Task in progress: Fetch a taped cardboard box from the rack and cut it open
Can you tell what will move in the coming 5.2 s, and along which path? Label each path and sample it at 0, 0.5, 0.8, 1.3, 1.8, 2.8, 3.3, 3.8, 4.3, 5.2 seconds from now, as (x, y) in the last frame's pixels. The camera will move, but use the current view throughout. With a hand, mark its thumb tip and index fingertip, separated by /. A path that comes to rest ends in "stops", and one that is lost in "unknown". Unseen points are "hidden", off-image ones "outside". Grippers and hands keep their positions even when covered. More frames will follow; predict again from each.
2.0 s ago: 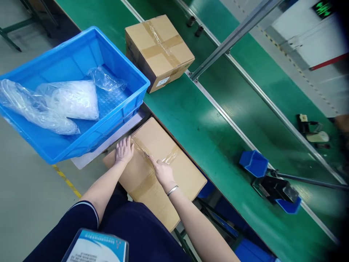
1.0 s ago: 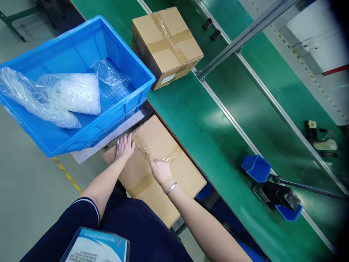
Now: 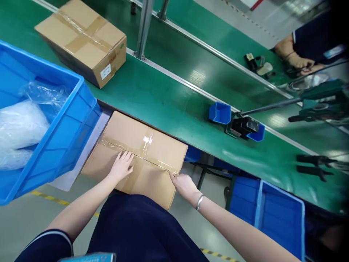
large taped cardboard box: (137, 159) (137, 158) (137, 158) (137, 158) (138, 159) (140, 159) (138, 159) (141, 159) (141, 160) (145, 162)
red utility knife: (171, 173) (171, 172) (169, 173) (156, 168) (127, 149) (150, 161) (152, 162) (156, 162) (146, 147) (146, 150)
left hand: (131, 165)/(134, 156) (130, 167)/(130, 162) (128, 166)/(131, 154) (128, 165)/(130, 154) (120, 169)/(108, 155) (129, 165)/(129, 153) (132, 163)/(133, 153) (140, 168)/(139, 161) (136, 171)/(138, 163) (137, 173)/(138, 167)
right hand: (178, 179)/(171, 173) (178, 179)/(172, 174) (177, 179)/(169, 174) (162, 173)/(156, 166) (133, 155)/(128, 151) (159, 167)/(152, 163) (156, 162)/(152, 161) (161, 162)/(156, 161) (146, 159)/(144, 151) (147, 158)/(144, 152)

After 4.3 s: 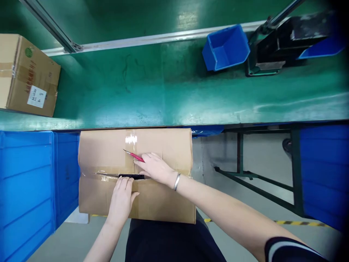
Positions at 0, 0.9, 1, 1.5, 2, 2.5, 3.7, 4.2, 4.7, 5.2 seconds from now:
large taped cardboard box: (136, 175) (142, 175) (143, 175) (142, 175) (140, 177) (130, 171) (138, 171) (140, 175) (140, 192) (141, 194)
red utility knife: (136, 156) (138, 159) (139, 160) (140, 159) (143, 157) hidden (191, 197) (209, 172) (166, 169) (147, 165)
left hand: (136, 189)/(135, 179) (133, 196)/(134, 186) (133, 196)/(134, 186) (131, 199)/(134, 186) (133, 197)/(135, 181) (140, 183)/(135, 172) (150, 182)/(137, 183) (140, 227)/(138, 231) outside outside
right hand: (141, 172)/(136, 162) (142, 168)/(137, 163) (142, 169)/(137, 162) (142, 170)/(138, 162) (148, 167)/(140, 161) unknown

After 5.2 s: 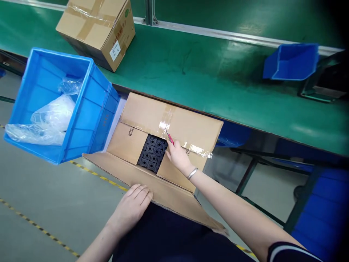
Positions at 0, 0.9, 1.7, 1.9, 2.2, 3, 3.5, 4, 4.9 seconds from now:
large taped cardboard box: (161, 154) (159, 153) (157, 148) (157, 148) (157, 147) (155, 144) (158, 139) (160, 135) (155, 136)
red utility knife: (170, 138) (174, 138) (191, 142) (193, 142) (187, 141) (155, 113) (141, 101) (130, 90) (153, 64)
left hand: (145, 199)/(153, 193) (149, 198)/(157, 191) (141, 188)/(143, 181) (137, 185)/(140, 179) (140, 185)/(142, 178) (155, 134)/(150, 131) unknown
right hand: (168, 151)/(168, 141) (171, 154)/(171, 136) (190, 163)/(186, 144) (190, 163)/(187, 144) (185, 161)/(182, 144) (154, 114)/(156, 114) (123, 116)/(126, 117) (128, 101)/(133, 105) (147, 62)/(150, 68)

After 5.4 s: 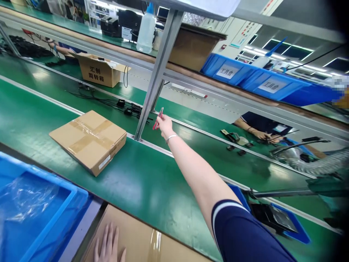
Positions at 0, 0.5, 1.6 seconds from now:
large taped cardboard box: (145, 244) (145, 244) outside
red utility knife: (158, 119) (158, 97) hidden
left hand: (120, 246)/(116, 227) (120, 250)/(117, 228) outside/(110, 242)
right hand: (157, 116)/(157, 116) (157, 89)/(155, 87) outside

